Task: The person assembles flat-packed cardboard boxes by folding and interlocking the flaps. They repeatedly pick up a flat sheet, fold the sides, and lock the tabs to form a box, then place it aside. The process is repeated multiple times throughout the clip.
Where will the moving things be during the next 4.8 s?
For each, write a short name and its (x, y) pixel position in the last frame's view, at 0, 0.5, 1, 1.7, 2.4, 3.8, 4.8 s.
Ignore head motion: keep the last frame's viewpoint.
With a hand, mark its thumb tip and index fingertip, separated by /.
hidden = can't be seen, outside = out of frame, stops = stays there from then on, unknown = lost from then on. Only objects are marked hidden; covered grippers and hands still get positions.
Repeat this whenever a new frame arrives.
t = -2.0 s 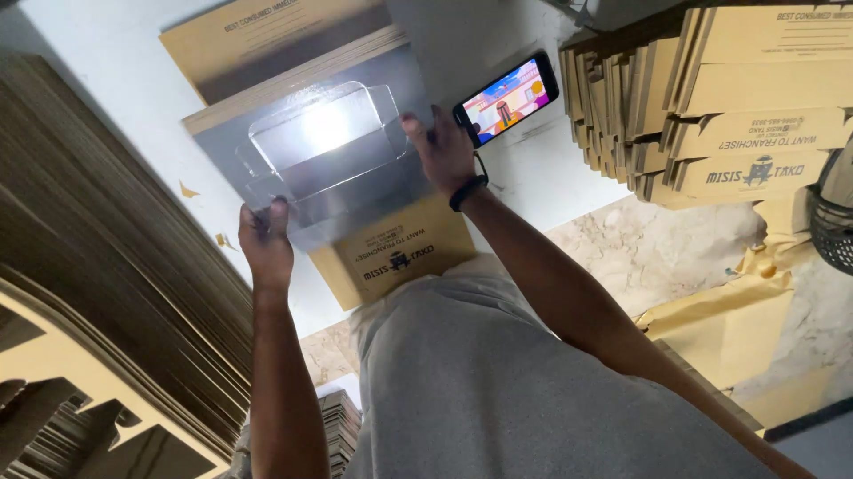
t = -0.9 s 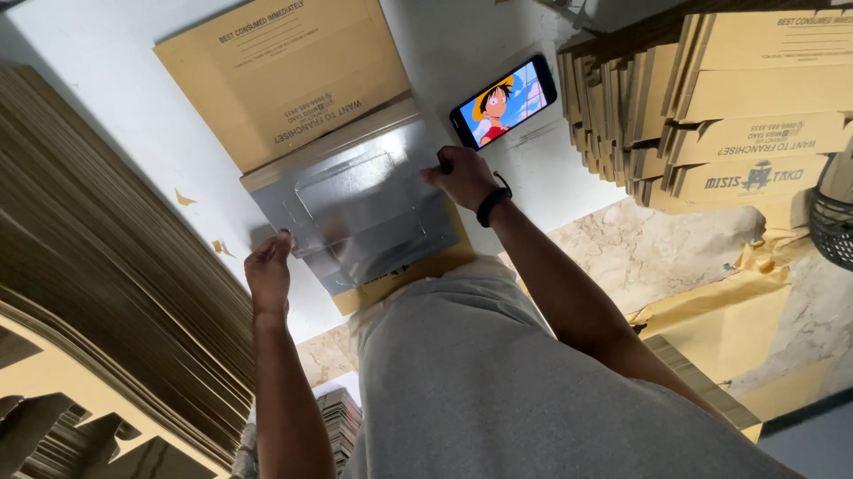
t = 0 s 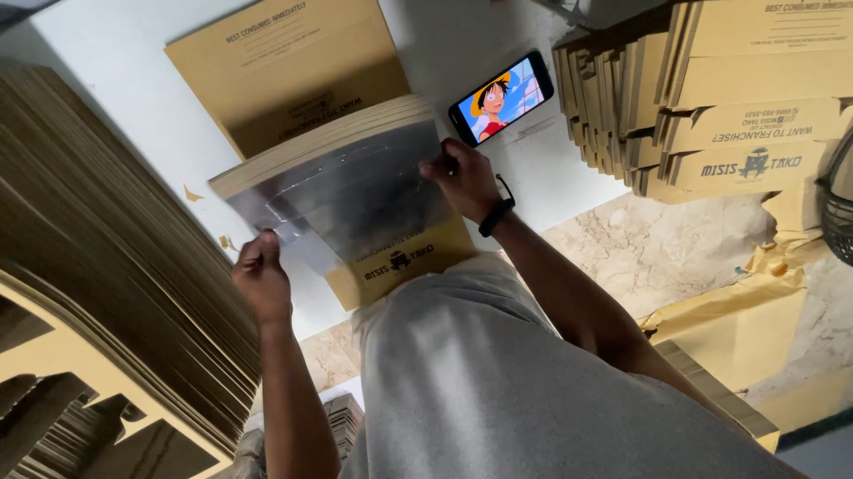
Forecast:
stack of printed die-cut cardboard sheets with silver backing: (328, 153) (347, 179) (349, 181) (345, 180) (346, 178) (340, 168) (339, 168)
left hand: (274, 237)/(277, 237) (261, 290)/(275, 262) (298, 314)/(269, 280) (360, 324)/(315, 281) (345, 309)/(324, 286) (316, 247)/(308, 260) (318, 266)/(315, 265)
right hand: (422, 163)/(441, 172) (491, 195)/(457, 199) (467, 228)/(464, 211) (464, 278)/(457, 245) (473, 272)/(452, 234) (318, 259)/(340, 263) (316, 252)/(338, 263)

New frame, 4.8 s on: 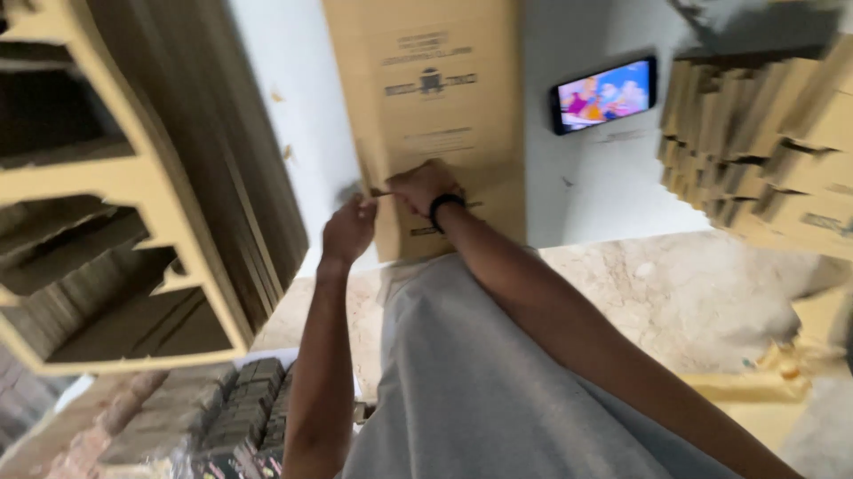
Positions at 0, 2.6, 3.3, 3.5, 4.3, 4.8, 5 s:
stack of printed die-cut cardboard sheets with silver backing: (432, 113) (408, 99) (442, 113) (436, 114) (439, 114) (436, 117) (445, 114)
left hand: (376, 204)/(369, 206) (402, 230)/(391, 224) (394, 210)/(387, 224) (392, 211)/(383, 229) (396, 213)/(392, 220) (406, 231)/(382, 224) (400, 224)/(385, 229)
right hand: (386, 186)/(403, 204) (413, 228)/(433, 235) (389, 226)/(412, 236) (402, 218)/(412, 233) (417, 235)/(424, 241) (421, 224)/(428, 236) (406, 224)/(423, 235)

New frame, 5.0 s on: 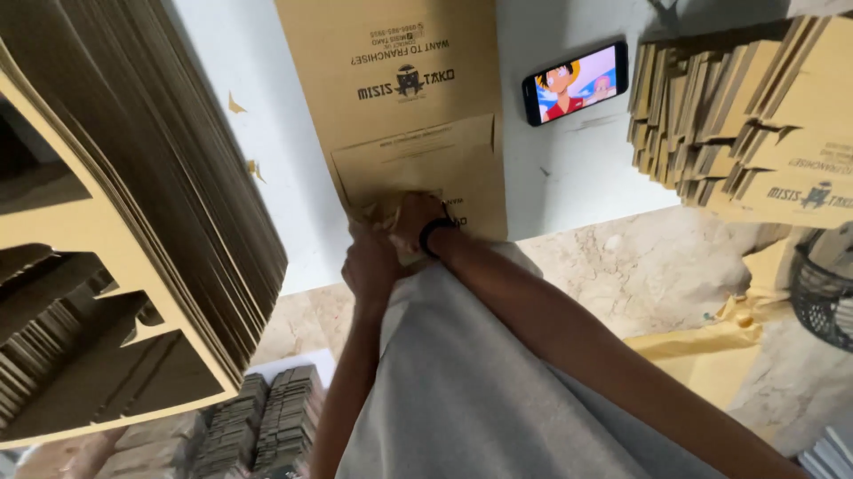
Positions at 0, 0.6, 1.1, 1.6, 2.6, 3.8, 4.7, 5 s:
left hand: (376, 231)/(361, 236) (396, 247)/(369, 243) (472, 225)/(470, 154) (485, 229)/(464, 148) (469, 229)/(464, 151) (489, 204)/(448, 128) (478, 188)/(444, 128) (476, 192)/(444, 129)
right hand: (382, 229)/(401, 239) (503, 217)/(512, 219) (507, 212)/(497, 213) (479, 215)/(482, 219) (489, 218)/(500, 208) (488, 190)/(507, 205) (487, 186)/(494, 205) (476, 183)/(494, 204)

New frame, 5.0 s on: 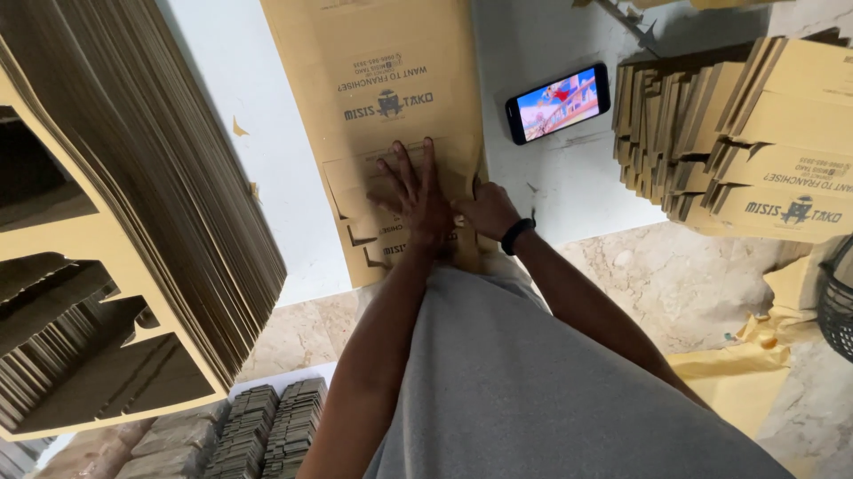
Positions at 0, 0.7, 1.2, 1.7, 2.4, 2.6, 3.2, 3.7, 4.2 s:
left hand: (460, 199)/(426, 138) (459, 180)/(411, 136) (453, 185)/(411, 134) (442, 202)/(410, 138) (346, 221)/(333, 213) (348, 213)/(335, 213) (351, 210)/(340, 209) (351, 227)/(343, 230) (358, 225)/(350, 230)
right hand: (458, 191)/(476, 210) (477, 184)/(468, 202) (485, 175)/(483, 194) (487, 166)/(480, 165) (484, 181)/(485, 167) (491, 176)/(491, 166) (348, 213)/(369, 232) (349, 230)/(371, 244) (359, 216)/(375, 221)

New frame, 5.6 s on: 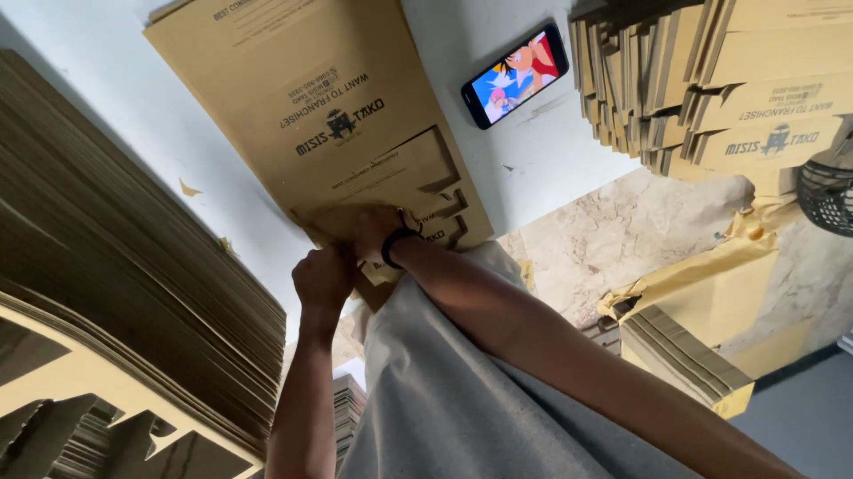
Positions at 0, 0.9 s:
left hand: (352, 255)/(342, 274) (344, 237)/(327, 233)

